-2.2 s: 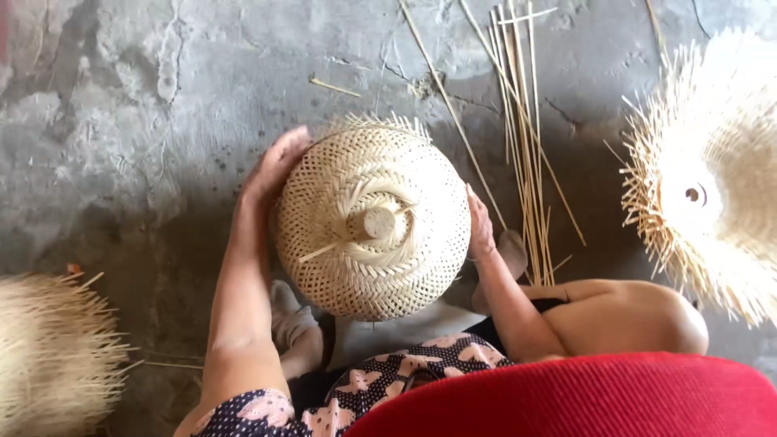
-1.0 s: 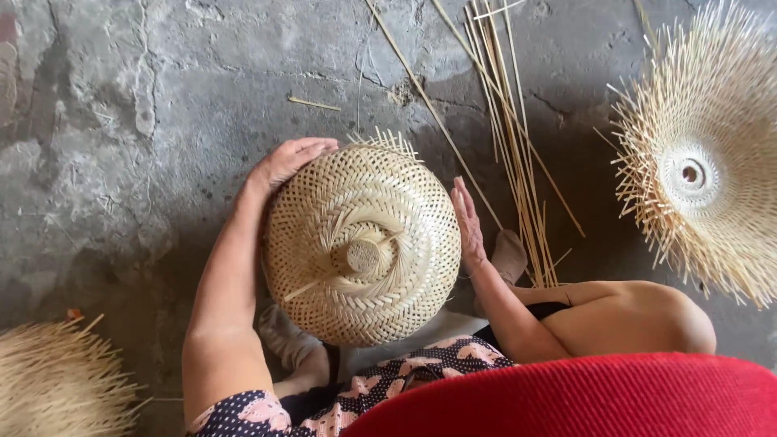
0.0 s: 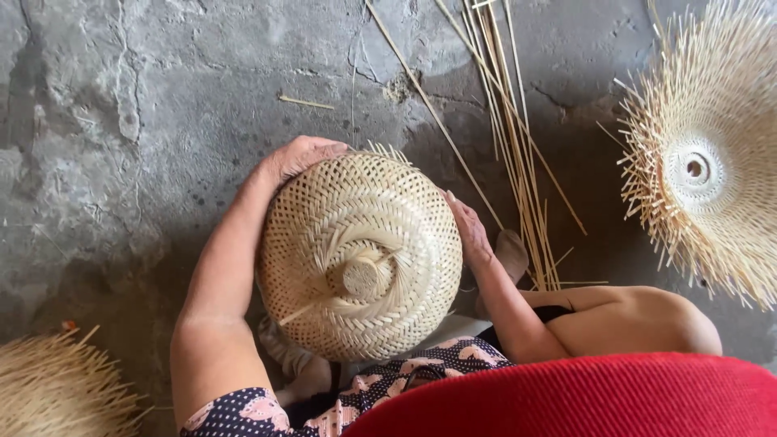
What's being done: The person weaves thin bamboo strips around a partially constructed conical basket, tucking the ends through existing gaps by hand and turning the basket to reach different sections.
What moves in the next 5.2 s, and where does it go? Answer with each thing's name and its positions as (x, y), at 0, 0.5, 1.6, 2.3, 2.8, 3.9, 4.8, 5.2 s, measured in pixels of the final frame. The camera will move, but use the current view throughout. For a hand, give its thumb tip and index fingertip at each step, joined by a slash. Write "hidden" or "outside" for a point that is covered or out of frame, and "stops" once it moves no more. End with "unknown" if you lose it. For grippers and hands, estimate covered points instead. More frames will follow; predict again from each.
woven bamboo basket: (359, 254) (357, 268) (375, 232) (385, 226) (390, 239) (390, 234) (358, 294) (360, 292)
left hand: (339, 150)/(347, 153) (344, 161)/(351, 157) (319, 131)/(312, 121) (237, 230)/(272, 212) (229, 293)/(214, 245) (278, 295)/(222, 284) (373, 283)/(333, 274) (375, 283)/(354, 294)
right hand: (449, 191)/(426, 189) (448, 202)/(438, 188) (473, 173)/(465, 176) (489, 166)/(461, 153) (490, 188)/(480, 146) (510, 156)/(492, 119) (382, 260)/(368, 229) (371, 256)/(359, 236)

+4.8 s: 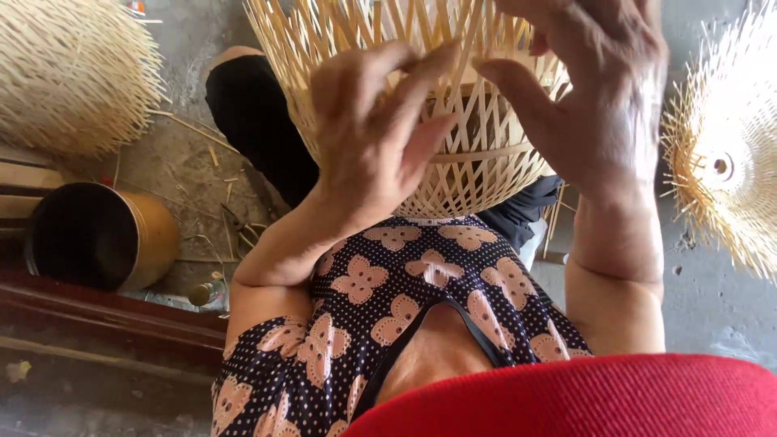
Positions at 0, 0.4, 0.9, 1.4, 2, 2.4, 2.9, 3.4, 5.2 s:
woven bamboo basket: (443, 103) (441, 105) (434, 103) (427, 105) (417, 105) (415, 107) (419, 107) (419, 106) (437, 82)
left hand: (459, 105)/(443, 50) (462, 105)/(437, 101) (459, 111)/(424, 58) (450, 132)/(400, 74) (450, 140)/(360, 63) (437, 141)/(346, 71) (428, 131)/(327, 57) (397, 121)/(335, 90) (293, 107)/(283, 80)
right hand: (502, 73)/(519, 13) (482, 66)/(493, 24) (475, 74)/(496, 56) (449, 101)/(480, 66) (421, 104)/(443, 60) (407, 107)/(421, 50) (409, 99)/(425, 57) (415, 98)/(438, 57) (591, 164)/(598, 168)

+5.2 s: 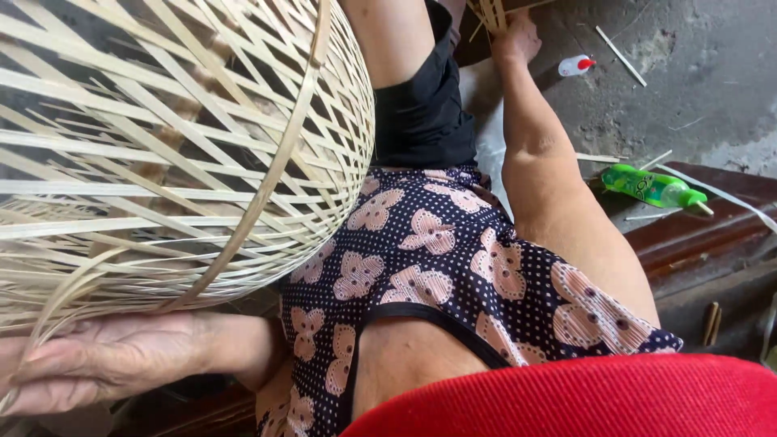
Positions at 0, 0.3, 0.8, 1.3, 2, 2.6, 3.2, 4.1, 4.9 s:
woven bamboo basket: (182, 146) (183, 138) (170, 148) (217, 228) (85, 322) (89, 308) (96, 292) (91, 287) (64, 306)
long thin bamboo strip: hidden (501, 41) (493, 30) (442, 205) (106, 240) (80, 257) (145, 168) (117, 235) (70, 255)
left hand: (11, 355)/outside outside (7, 342)/(33, 331) (137, 268)/(115, 281) (55, 319)/(43, 332) (51, 298)/(28, 313) (16, 362)/outside (85, 261)/(3, 290) (42, 277)/outside
right hand: (488, 14)/(501, 11) (504, 23)/(506, 24) (512, 71)/(501, 55) (404, 199)/(395, 167) (166, 225)/(114, 243) (152, 231)/(128, 245) (173, 159)/(156, 161) (160, 281)/(122, 287) (182, 359)/(71, 306)

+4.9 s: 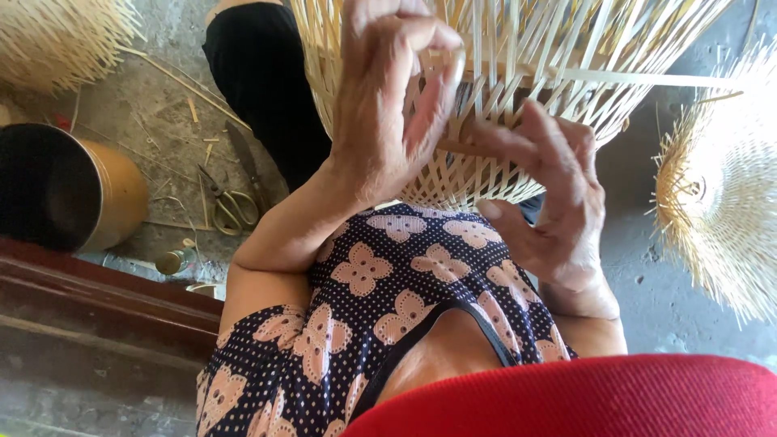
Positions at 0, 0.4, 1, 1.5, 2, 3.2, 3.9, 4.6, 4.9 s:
long thin bamboo strip: (619, 78) (605, 81) (626, 80) (654, 66) (556, 116) (549, 87) (545, 92) (539, 92) (536, 89)
left hand: (458, 60)/(445, 42) (473, 48)/(448, 42) (441, 46)/(420, 26) (481, 114)/(453, 54) (493, 135)/(471, 97) (442, 58)/(438, 53) (451, 39)/(450, 39) (473, 49)/(458, 9) (470, 43)/outside
right hand: (465, 198)/(526, 98) (461, 199)/(529, 108) (510, 129)/(518, 117) (528, 113)/(544, 97) (557, 112)/(578, 106) (556, 88)/(573, 85) (554, 90)/(570, 86) (541, 88)/(560, 86) (539, 84)/(559, 89)

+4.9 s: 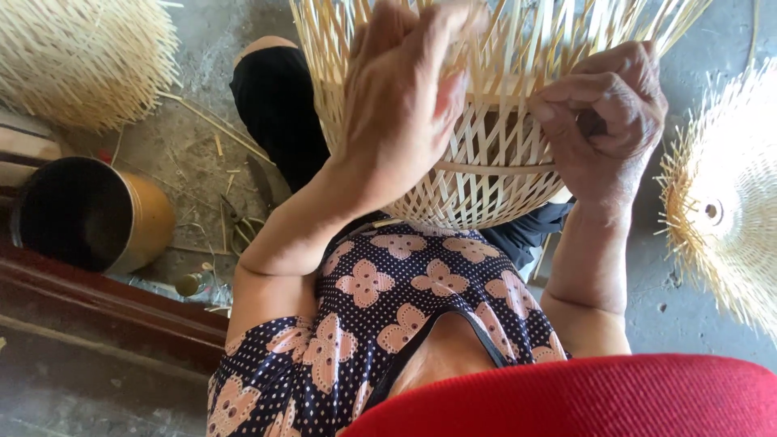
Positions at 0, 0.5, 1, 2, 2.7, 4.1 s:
long thin bamboo strip: (524, 102) (523, 102) (520, 105) (630, 101) (665, 179) (597, 110)
left hand: (459, 63)/(457, 21) (479, 71)/(477, 29) (486, 83)/(485, 57) (518, 114)/(536, 76) (523, 117)/(515, 109) (502, 112)/(511, 81)
right hand: (527, 97)/(546, 101) (527, 98)/(543, 100) (523, 100)/(540, 99) (623, 124)/(623, 131) (537, 102)/(570, 83) (587, 100)/(604, 111)

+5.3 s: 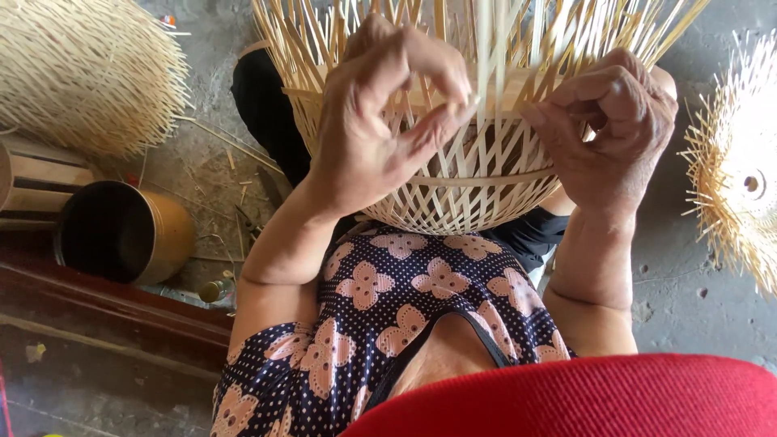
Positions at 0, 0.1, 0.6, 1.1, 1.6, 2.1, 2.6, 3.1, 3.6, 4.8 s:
woven bamboo basket: (452, 115) (451, 114) (458, 109) (444, 105) (443, 108) (439, 105) (431, 114) (440, 110) (440, 111) (434, 101)
long thin bamboo strip: (524, 113) (522, 111) (529, 109) (607, 130) (652, 191) (595, 120) (528, 113) (529, 114) (523, 115) (624, 95)
left hand: (475, 67)/(462, 32) (475, 69)/(467, 54) (500, 90)/(487, 49) (506, 121)/(511, 101) (509, 123)/(499, 115) (507, 113)/(519, 95) (495, 85)/(481, 89) (466, 78)/(482, 20) (487, 75)/(495, 4) (520, 120)/(535, 91)
right hand: (528, 103)/(558, 107) (527, 101)/(559, 105) (527, 99)/(563, 104) (587, 120)/(626, 89) (511, 94)/(531, 73) (526, 138)/(532, 138) (535, 106)/(556, 108) (527, 110)/(554, 103) (520, 109)/(548, 104) (616, 111)/(635, 90)

